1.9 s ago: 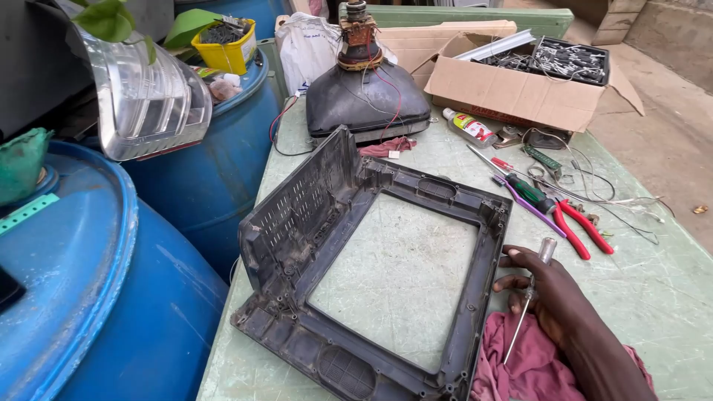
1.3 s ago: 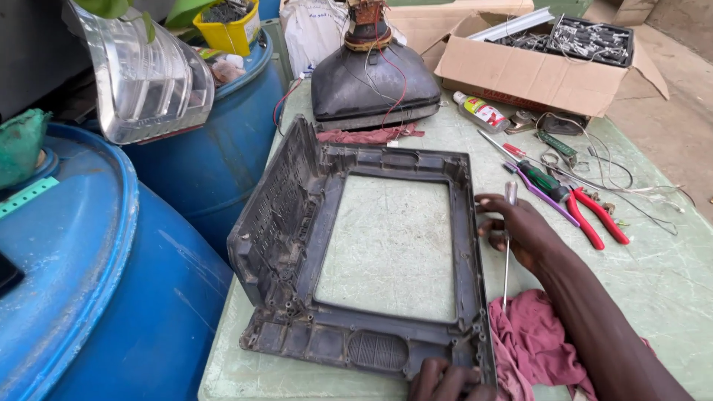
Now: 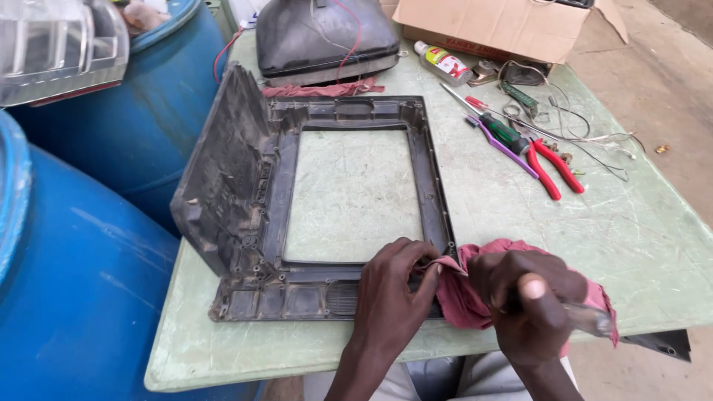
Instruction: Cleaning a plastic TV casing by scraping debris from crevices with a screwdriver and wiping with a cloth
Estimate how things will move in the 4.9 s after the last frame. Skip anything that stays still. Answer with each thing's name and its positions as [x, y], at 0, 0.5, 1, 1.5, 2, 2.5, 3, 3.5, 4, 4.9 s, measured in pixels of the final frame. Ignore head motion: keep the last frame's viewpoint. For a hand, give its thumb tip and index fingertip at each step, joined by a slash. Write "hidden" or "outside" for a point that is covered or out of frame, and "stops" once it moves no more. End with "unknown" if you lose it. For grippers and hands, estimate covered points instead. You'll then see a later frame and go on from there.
clear-handled screwdriver: [551, 310] [522, 277] [520, 271] [501, 273] [506, 281] [527, 285] [515, 292] [513, 277] [531, 272] [542, 278]
pink cleaning cloth: [479, 290] [476, 291] [478, 278] [463, 275] [469, 275] [479, 282] [470, 272] [475, 279] [481, 284] [485, 287]
left hand: [436, 266]/[440, 262] [436, 253]/[437, 251] [448, 206]/[450, 189] [432, 222]/[451, 200] [428, 263]/[457, 202] [428, 266]/[458, 203] [425, 257]/[458, 217] [419, 252]/[457, 219] [432, 246]/[441, 222] [417, 255]/[423, 253]
right hand: [523, 280]/[511, 305] [490, 257]/[491, 284] [485, 247]/[485, 268] [474, 251]/[488, 292] [473, 259]/[480, 294] [493, 252]/[501, 297] [487, 271]/[469, 290] [485, 259]/[466, 283] [496, 240]/[471, 275] [512, 247]/[478, 271]

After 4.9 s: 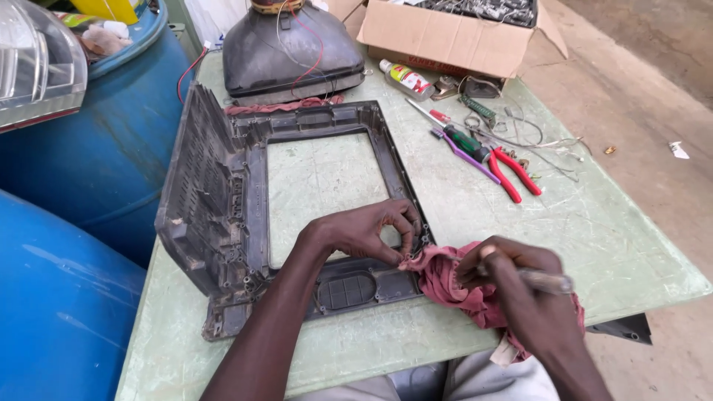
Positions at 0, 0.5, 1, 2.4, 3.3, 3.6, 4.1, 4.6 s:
clear-handled screwdriver: [517, 276] [522, 274] [501, 253] [560, 292] [479, 260] [479, 264] [442, 224] [511, 279]
pink cleaning cloth: [466, 290] [466, 288] [465, 289] [483, 294] [452, 285] [447, 283] [468, 295] [458, 280]
left hand: [399, 264]/[405, 261] [411, 262]/[409, 254] [413, 262]/[413, 255] [470, 250]/[475, 244] [433, 225]/[400, 232] [433, 225]/[397, 233] [420, 226]/[408, 245] [430, 226]/[398, 232]
right hand: [488, 249]/[458, 274] [491, 247]/[463, 276] [474, 229]/[452, 264] [539, 256]/[514, 291] [448, 234]/[470, 280] [449, 240]/[479, 276] [412, 215]/[439, 252] [482, 246]/[461, 285]

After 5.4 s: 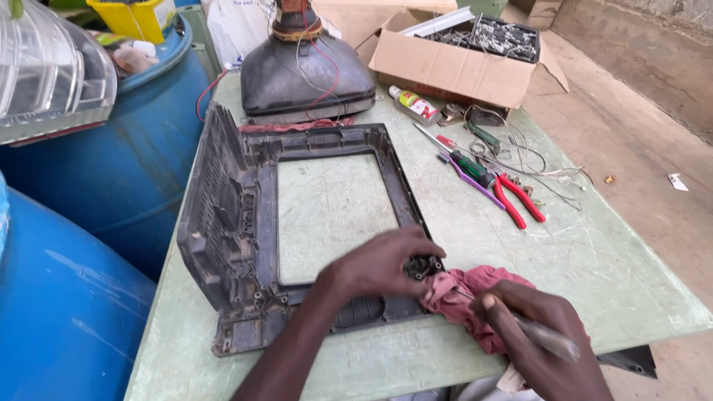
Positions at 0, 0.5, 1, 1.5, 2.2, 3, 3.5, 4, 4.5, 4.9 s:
clear-handled screwdriver: [521, 325] [539, 341] [520, 326] [533, 278] [497, 306] [456, 244] [542, 300] [482, 344] [479, 356] [497, 335]
pink cleaning cloth: [474, 295] [496, 288] [486, 283] [501, 318] [482, 302] [468, 312] [472, 309] [485, 295] [496, 301] [495, 290]
left hand: [427, 291]/[444, 255] [451, 304]/[446, 310] [480, 329]/[479, 310] [447, 336]/[463, 307] [406, 343]/[418, 322] [394, 324]/[367, 290] [401, 329]/[372, 284] [397, 327]/[391, 282] [405, 322]/[403, 285] [394, 334]/[399, 285]
right hand: [485, 295]/[478, 328] [499, 311]/[485, 336] [485, 301]/[487, 326] [493, 263]/[488, 298] [458, 293]/[452, 305] [415, 241]/[430, 272] [489, 266]/[480, 305] [447, 323]/[453, 339] [443, 337]/[442, 340] [463, 311]/[455, 335]

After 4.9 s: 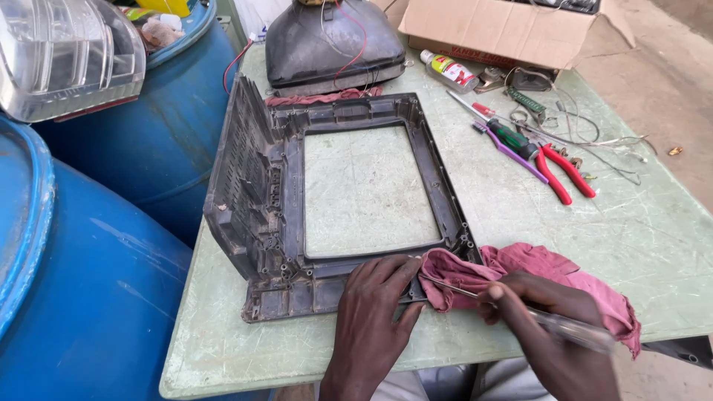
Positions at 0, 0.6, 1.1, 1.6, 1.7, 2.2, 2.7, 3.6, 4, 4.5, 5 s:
black plastic TV casing: [293, 196] [292, 196] [287, 195] [294, 192] [294, 193] [289, 196] [282, 197] [289, 195] [300, 189] [306, 189] [311, 187]
clear-handled screwdriver: [529, 315] [520, 326] [508, 319] [516, 326] [537, 324] [583, 330] [515, 336] [483, 327] [503, 290] [524, 293] [523, 295]
pink cleaning cloth: [529, 267] [531, 273] [533, 273] [540, 276] [536, 270] [508, 273] [518, 273] [544, 286] [568, 270] [581, 265] [582, 268]
left hand: [418, 309]/[424, 260] [423, 273]/[431, 244] [398, 278]/[400, 275] [422, 311]/[418, 281] [417, 300]/[417, 275] [423, 304]/[420, 295] [416, 304]/[416, 295] [420, 305]/[414, 259] [450, 283]/[434, 235] [454, 279]/[438, 235] [455, 277]/[448, 246]
right hand: [492, 288]/[482, 312] [484, 306]/[481, 311] [467, 298]/[462, 311] [468, 303]/[465, 328] [493, 299]/[489, 328] [538, 278]/[526, 328] [473, 307]/[471, 330] [452, 303]/[447, 315] [469, 273]/[462, 289] [489, 270]/[491, 308] [488, 267]/[478, 291]

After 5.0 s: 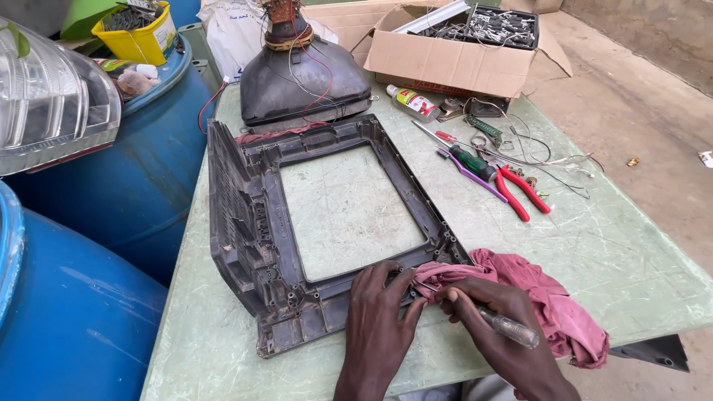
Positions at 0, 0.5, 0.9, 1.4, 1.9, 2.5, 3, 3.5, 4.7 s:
clear-handled screwdriver: [481, 313] [493, 300] [478, 269] [482, 274] [497, 262] [510, 281] [513, 245] [498, 239] [500, 249]
pink cleaning cloth: [529, 284] [536, 286] [500, 326] [501, 329] [510, 321] [502, 320] [480, 304] stops
left hand: [423, 300]/[415, 270] [424, 300]/[407, 262] [426, 301]/[411, 269] [427, 302]/[412, 271] [427, 301]/[412, 267] [421, 301]/[429, 288] [414, 297]/[432, 283] [414, 295]/[433, 276] [425, 304]/[425, 262]
right hand: [448, 289]/[442, 312] [452, 282]/[448, 302] [448, 252]/[485, 283] [448, 270]/[489, 286] [460, 256]/[486, 287] [468, 268]/[512, 298] [492, 212]/[500, 237] [483, 203]/[488, 245] [477, 224]/[498, 257]

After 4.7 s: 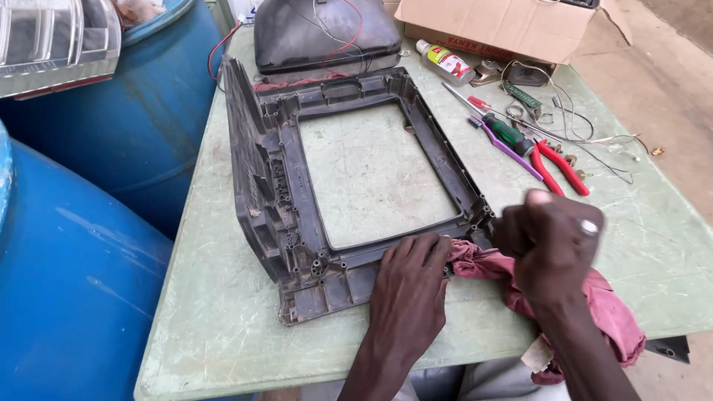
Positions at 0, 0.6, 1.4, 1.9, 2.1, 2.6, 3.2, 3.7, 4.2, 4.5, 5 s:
clear-handled screwdriver: [557, 234] [555, 230] [580, 243] [603, 235] [509, 300] [441, 281] [456, 268] [469, 233] [577, 237] [486, 292] [439, 268]
pink cleaning cloth: [524, 290] [589, 298] [617, 304] [513, 273] [547, 273] [530, 288] [549, 294] [480, 322] [490, 305] [496, 333] [530, 314]
left hand: [447, 284]/[452, 240] [443, 283]/[456, 221] [450, 281]/[428, 195] [412, 306]/[395, 241] [404, 300]/[393, 252] [398, 301]/[370, 238] [404, 307]/[364, 234] [404, 304]/[366, 238] [400, 303]/[394, 254] [398, 300]/[401, 272] [404, 295]/[382, 242]
right hand: [532, 202]/[553, 242] [533, 203]/[549, 239] [579, 200]/[576, 247] [614, 191]/[594, 224] [436, 303]/[446, 244] [419, 283]/[399, 281] [436, 269]/[425, 281] [444, 252]/[434, 241] [535, 202]/[501, 181] [456, 298]/[408, 274] [404, 269]/[405, 265]

